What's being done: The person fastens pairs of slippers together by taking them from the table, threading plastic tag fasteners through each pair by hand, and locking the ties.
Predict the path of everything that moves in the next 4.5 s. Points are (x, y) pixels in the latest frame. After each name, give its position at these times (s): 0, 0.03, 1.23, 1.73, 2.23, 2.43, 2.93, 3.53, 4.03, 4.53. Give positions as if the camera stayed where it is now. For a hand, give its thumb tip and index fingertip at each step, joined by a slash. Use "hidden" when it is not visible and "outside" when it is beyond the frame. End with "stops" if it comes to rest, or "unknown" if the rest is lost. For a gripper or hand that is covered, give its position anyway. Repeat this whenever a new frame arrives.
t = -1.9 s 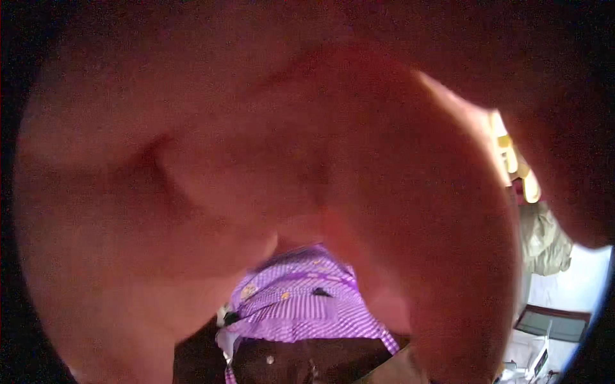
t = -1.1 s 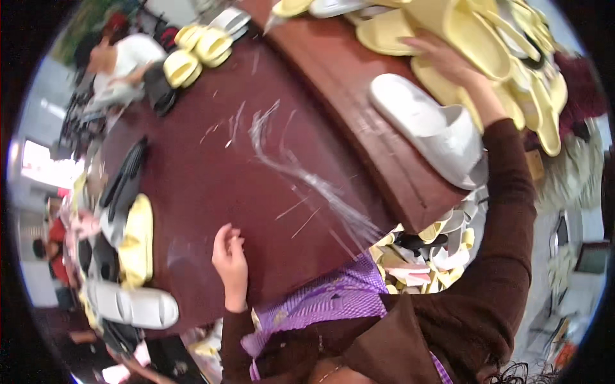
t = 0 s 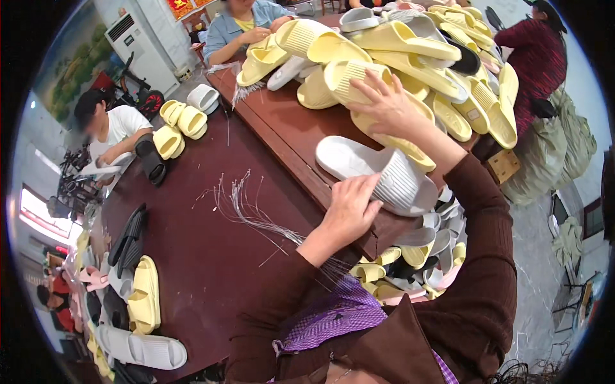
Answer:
light grey ribbed slipper: (154, 350) (154, 350) (155, 359) (157, 343) (196, 336) (200, 321) (226, 335) (232, 314) (221, 315) (224, 310)
light grey ribbed slipper: (117, 342) (117, 342) (122, 360) (124, 345) (164, 343) (165, 328) (190, 338) (187, 347) (194, 314) (203, 330)
left hand: (376, 203)/(376, 175) (377, 204)/(376, 175) (181, 364)/(169, 368) (175, 348)/(165, 347) (222, 340)/(211, 332) (206, 342)/(205, 329) (177, 350)/(179, 339) (148, 357)/(149, 348) (152, 299)/(154, 291) (174, 284)/(168, 270)
right hand: (371, 123)/(351, 100) (372, 125)/(351, 103) (369, 79)/(359, 63) (215, 337)/(197, 333) (225, 323)/(221, 315) (233, 306)/(227, 299) (259, 323)/(247, 313) (242, 268)/(241, 252) (187, 266)/(187, 256) (181, 264)/(179, 257)

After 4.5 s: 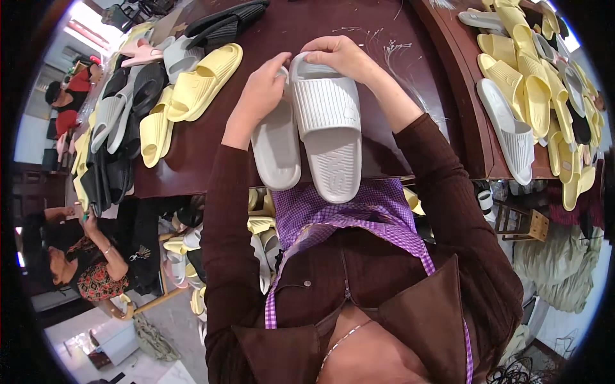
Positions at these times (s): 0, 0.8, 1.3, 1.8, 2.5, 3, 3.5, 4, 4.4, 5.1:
bundle of clear plastic tag fasteners: (413, 88) (413, 88) (421, 98) (434, 106) (434, 106) (429, 113) (423, 117) (408, 130) stops
single clear plastic tag fastener: hidden hidden hidden hidden hidden hidden hidden (460, 137) (463, 126) (425, 167)
left hand: (281, 69)/(285, 54) (174, 218)/(174, 208) (201, 213)/(193, 206) (235, 163)/(233, 153) (262, 156)/(261, 145) (294, 150)/(296, 137) (402, 137)/(415, 119) (393, 129)/(407, 120) (390, 122)/(406, 114) (388, 121)/(401, 114)
right hand: (306, 58)/(303, 53) (396, 59)/(397, 54) (421, 90)/(424, 88) (444, 117)/(449, 105) (451, 123)/(453, 115) (446, 131)/(445, 125) (431, 143)/(431, 141) (469, 142)/(471, 138) (469, 144)/(471, 138) (437, 181)/(439, 172)

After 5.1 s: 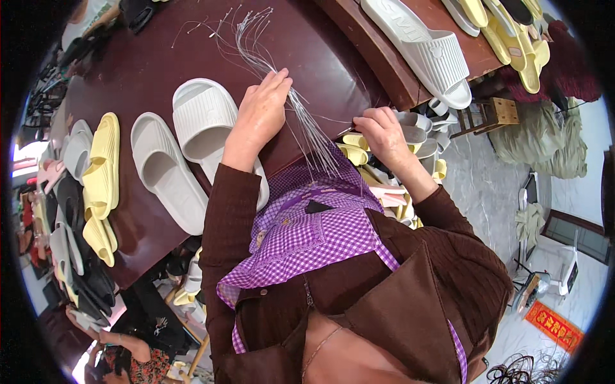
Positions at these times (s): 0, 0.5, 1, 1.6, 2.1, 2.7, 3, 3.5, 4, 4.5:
bundle of clear plastic tag fasteners: (292, 98) (286, 87) (283, 61) (242, 68) stops
single clear plastic tag fastener: (341, 121) (376, 81) outside (278, 21) (195, 124) (208, 189) (218, 184) (232, 193) (209, 159) (202, 82)
left hand: (276, 97)/(287, 80) (278, 94)/(290, 77) (280, 68)/(288, 52) (273, 126)/(267, 102) (195, 139)/(181, 126) (195, 219)/(202, 224) (221, 207)/(229, 210) (226, 240)/(223, 237) (221, 176)/(219, 180) (217, 150)/(217, 152)
right hand: (363, 129)/(360, 120) (408, 106)/(409, 107) outside (286, 6)/outside (211, 123)/(199, 120) (229, 172)/(217, 171) (227, 185)/(219, 184) (243, 180)/(244, 178) (224, 154)/(220, 150) (213, 72)/(222, 67)

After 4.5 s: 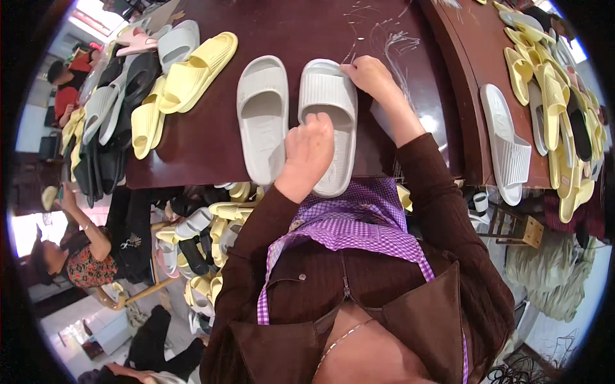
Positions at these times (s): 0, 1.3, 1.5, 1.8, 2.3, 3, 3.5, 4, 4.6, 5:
single clear plastic tag fastener: (338, 69) (306, 127) (308, 124) (296, 120) (292, 113) (285, 42) (287, 47) (291, 57) stops
left hand: (320, 129)/(319, 130) (296, 137)/(296, 134) (300, 138)/(299, 135) (282, 123)/(280, 120) (279, 111)/(279, 103) (271, 101)/(272, 89) (287, 56)/(289, 52) (283, 57)/(287, 56) (280, 60)/(286, 60) (280, 59)/(287, 61)
right hand: (347, 68)/(354, 70) (342, 63)/(344, 64) (342, 62)/(344, 62) (339, 62)/(341, 62) (283, 52)/(280, 47) (285, 46)/(281, 48) (288, 50)/(283, 50) (299, 54)/(294, 53) (301, 59)/(298, 58) (300, 60)/(297, 60)

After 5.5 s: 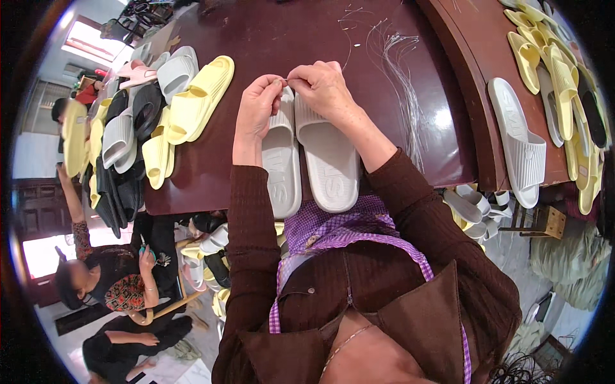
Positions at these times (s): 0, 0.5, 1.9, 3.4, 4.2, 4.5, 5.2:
light grey ribbed slipper: (328, 148) (328, 148) outside (526, 30) stops
light grey ribbed slipper: (281, 151) (281, 151) (361, 13) (495, 38) stops
yellow slipper: (211, 83) (211, 83) hidden (231, 97) (304, 80) (329, 120) (299, 149)
yellow slipper: (188, 115) (188, 115) hidden (204, 143) (191, 159) (213, 176) (253, 167)
left hand: (279, 82)/(284, 82) (279, 78)/(285, 77) (248, 166)/(247, 160) (194, 169)/(201, 162) (161, 200)/(168, 195) (161, 157)/(165, 150) (234, 142)/(226, 131)
right hand: (294, 80)/(293, 81) (294, 70)/(292, 69) outside (351, 83)/(344, 79) (355, 33)/(350, 40) (306, 54)/(302, 52) (352, 36)/(359, 34)

